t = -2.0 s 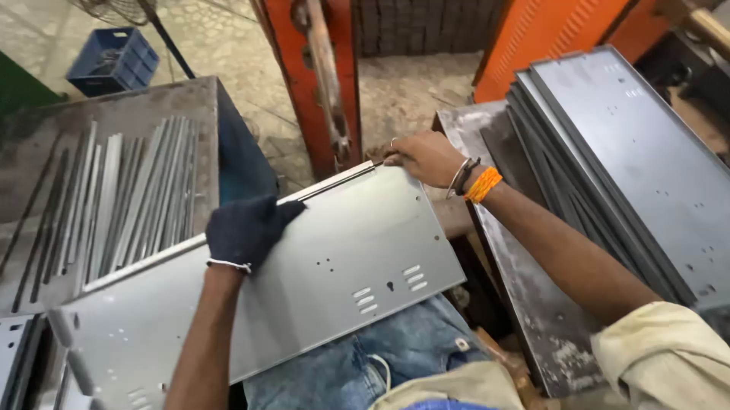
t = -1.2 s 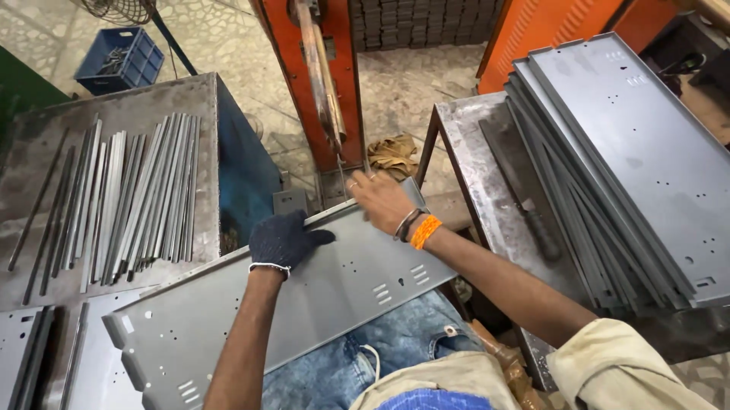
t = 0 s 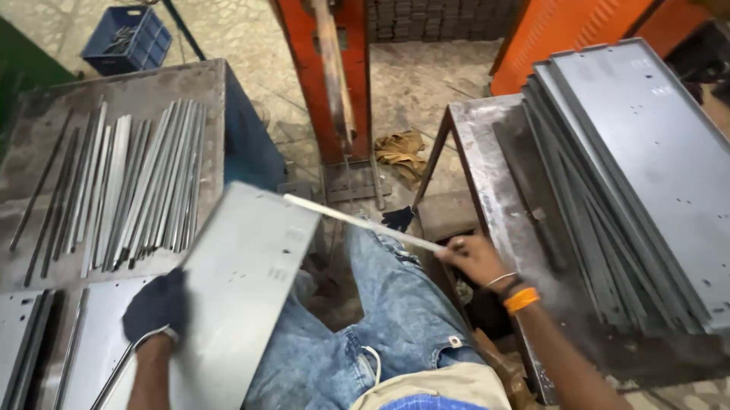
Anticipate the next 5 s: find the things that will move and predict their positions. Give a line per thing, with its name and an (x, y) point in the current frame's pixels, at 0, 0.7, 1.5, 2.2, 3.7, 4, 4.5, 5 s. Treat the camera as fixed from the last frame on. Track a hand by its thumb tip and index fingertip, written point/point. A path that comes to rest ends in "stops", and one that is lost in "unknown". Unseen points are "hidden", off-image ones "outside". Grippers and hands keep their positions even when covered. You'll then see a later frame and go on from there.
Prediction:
grey perforated metal panel: (217, 313) (129, 354) (150, 288) stops
long square metal bar: (394, 233) (354, 252) (311, 220) (311, 220) (402, 215) (616, 223) (640, 185) (581, 159)
grey perforated metal panel: (656, 165) (656, 165) (656, 165) (656, 165) (656, 165) (656, 165) (656, 165) (580, 185)
left hand: (178, 271)/(172, 287) (196, 287)/(199, 277) (274, 204)/(287, 207) (274, 203)/(287, 208) (377, 193)/(387, 200) (501, 159)/(511, 163) (542, 187)/(546, 195) (607, 203)/(599, 210)
right hand: (441, 255)/(445, 258) (391, 271)/(398, 272) (421, 218)/(425, 204) (479, 240)/(484, 221) (472, 239)/(481, 201) (569, 195)/(580, 191) (619, 177)/(633, 172) (571, 168)/(569, 168)

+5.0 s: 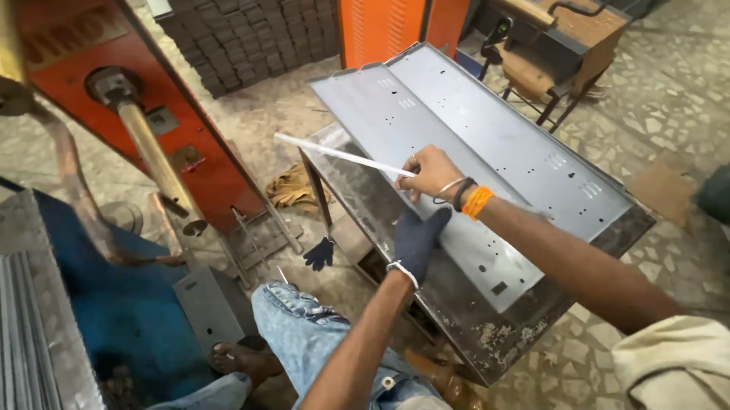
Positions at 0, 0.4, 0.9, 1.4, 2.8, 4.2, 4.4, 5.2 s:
long square metal bar: (405, 173) (423, 163) (266, 171) (312, 145) (195, 188) (169, 181) (166, 182) (148, 196)
grey perforated metal panel: (428, 182) (364, 199) (230, 265) (197, 268) (248, 257) (242, 239) (236, 244) (237, 247)
thin metal strip: hidden hidden hidden hidden hidden hidden (83, 331) (155, 202)
left hand: (439, 207)/(440, 210) (317, 251)/(323, 224) (151, 354)/(158, 325) (58, 339)/outside outside unknown
right hand: (399, 185)/(400, 184) (422, 159)/(422, 159) (278, 210)/(281, 196) (292, 159)/(295, 150) (209, 190)/(219, 180) (180, 175)/(189, 164) (176, 179)/(186, 166) (183, 182)/(181, 174)

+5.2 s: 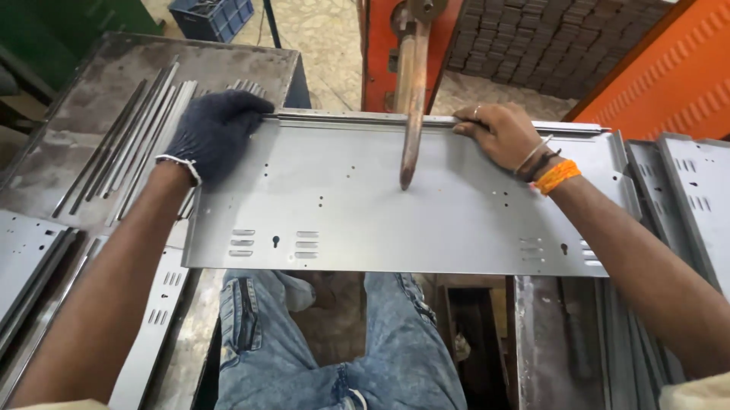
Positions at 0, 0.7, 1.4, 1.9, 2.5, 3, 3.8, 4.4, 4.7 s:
long square metal bar: (433, 118) (420, 120) (428, 126) (434, 164) (463, 162) (509, 196) (586, 201) (396, 161) (385, 159)
grey perforated metal panel: (411, 196) (412, 195) (406, 202) (413, 250) (451, 250) (488, 283) (573, 282) (369, 242) (351, 242)
thin metal strip: (433, 126) (421, 128) (427, 134) (433, 171) (462, 169) (507, 204) (584, 209) (394, 168) (383, 166)
left hand: (258, 119)/(265, 110) (249, 98)/(257, 77) (276, 115)/(276, 109) (282, 162)/(271, 146) (307, 163)/(308, 149) (358, 179)/(360, 167) (408, 151)/(414, 116) (245, 160)/(229, 136) (371, 174)/(365, 154)
right hand: (460, 126)/(457, 117) (443, 129)/(444, 119) (472, 135)/(478, 130) (488, 173)/(495, 169) (489, 176)/(522, 175) (528, 200)/(551, 194) (602, 216)/(631, 225) (491, 177)/(502, 178) (473, 177)/(491, 180)

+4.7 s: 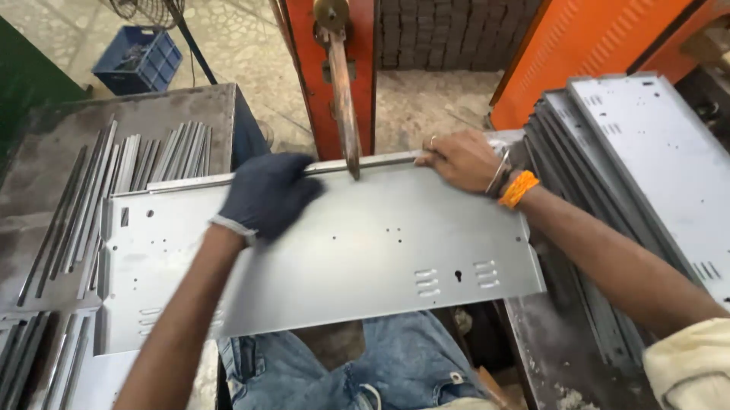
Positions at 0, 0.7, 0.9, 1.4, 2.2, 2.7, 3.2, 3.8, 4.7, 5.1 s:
long square metal bar: (331, 165) (256, 188) (255, 195) (242, 212) (291, 280) (422, 247) (482, 262) (665, 197) (571, 149) (517, 148)
grey perforated metal panel: (319, 251) (249, 278) (238, 283) (214, 301) (241, 402) outside (137, 356) (126, 366) (101, 387) (101, 387)
thin metal strip: (331, 172) (261, 193) (254, 199) (237, 216) (269, 310) outside hidden hidden (41, 396) (41, 396)
grey perforated metal panel: (662, 171) (662, 171) (662, 171) (662, 171) (662, 171) (662, 171) (662, 171) (721, 217) (408, 209) (345, 199)
left hand: (319, 182)/(310, 164) (286, 198)/(264, 197) (276, 203)/(257, 198) (263, 218)/(240, 213) (298, 304)/(278, 283) (120, 373)/(122, 368) (155, 334)/(149, 323) (513, 287)/(513, 273) (371, 236)/(368, 216) (316, 243)/(346, 221)
right hand: (417, 162)/(435, 161) (391, 176)/(394, 163) (408, 171)/(400, 167) (387, 179)/(387, 176) (351, 256)/(336, 238) (450, 260)/(451, 247) (512, 285)/(518, 284) (654, 212)/(667, 208) (586, 178)/(584, 187) (548, 156)/(550, 147)

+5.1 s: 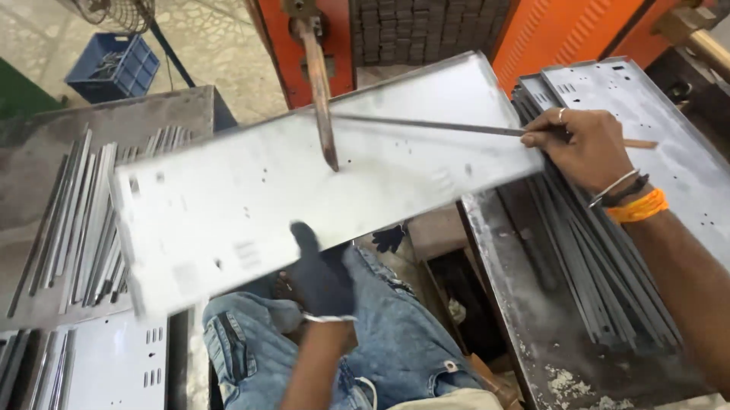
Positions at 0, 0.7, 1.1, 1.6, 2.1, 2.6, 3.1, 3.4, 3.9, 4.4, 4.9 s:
long square metal bar: (496, 131) (332, 113) (369, 119) (346, 118) (326, 116) (329, 118) (324, 118) (322, 116) (332, 122) (349, 155) (406, 145)
grey perforated metal panel: (325, 182) (279, 186) (290, 188) (317, 182) (324, 194) (331, 190) (327, 187) (323, 187) (327, 191) (341, 235) (393, 224)
thin metal strip: hidden hidden hidden hidden hidden (320, 128) (327, 125) (324, 123) (333, 129) (349, 162) (406, 152)
left hand: (301, 229)/(331, 208) (312, 245)/(308, 226) (188, 255)/(177, 254) (120, 301)/(114, 296) unknown
right hand: (526, 138)/(528, 129) (393, 108)/(402, 99) (414, 126)/(416, 120) (394, 117)/(399, 113) (371, 107)/(369, 101) (388, 107)/(378, 106) (380, 109)/(376, 104) (381, 109)/(378, 104) (383, 116)/(398, 116) (399, 149)/(410, 145) (419, 154)/(432, 149)

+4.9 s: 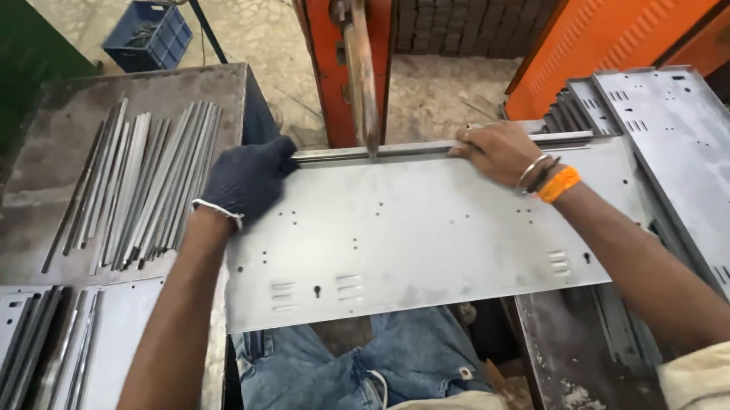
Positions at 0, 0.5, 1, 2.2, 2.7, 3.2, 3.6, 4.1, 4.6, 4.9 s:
long square metal bar: (439, 145) (450, 148) (503, 140) (323, 161) (287, 175) (264, 191) (302, 230) (369, 243) (423, 233) (379, 264)
grey perforated metal panel: (433, 233) (452, 233) (511, 222) (315, 242) (287, 262) (227, 290) (278, 328) (287, 354) outside (116, 371)
thin metal strip: (439, 153) (453, 153) (507, 148) (333, 168) (299, 181) (269, 199) (305, 246) (263, 301) (37, 402) (60, 378)
left hand: (281, 169)/(288, 154) (300, 168)/(301, 155) (327, 115)/(347, 110) (305, 176)/(297, 153) (328, 177)/(314, 171) (273, 199)/(259, 190) (312, 243)/(295, 239) (300, 281)/(292, 265) (57, 395)/(55, 390) (251, 292)/(254, 273)
right hand: (451, 155)/(464, 150) (463, 154)/(480, 154) (514, 141)/(532, 146) (399, 154)/(413, 155) (397, 160)/(410, 153) (413, 167)/(404, 162) (405, 206)/(398, 182) (422, 233)/(418, 213) (475, 255)/(485, 245) (449, 286)/(455, 275)

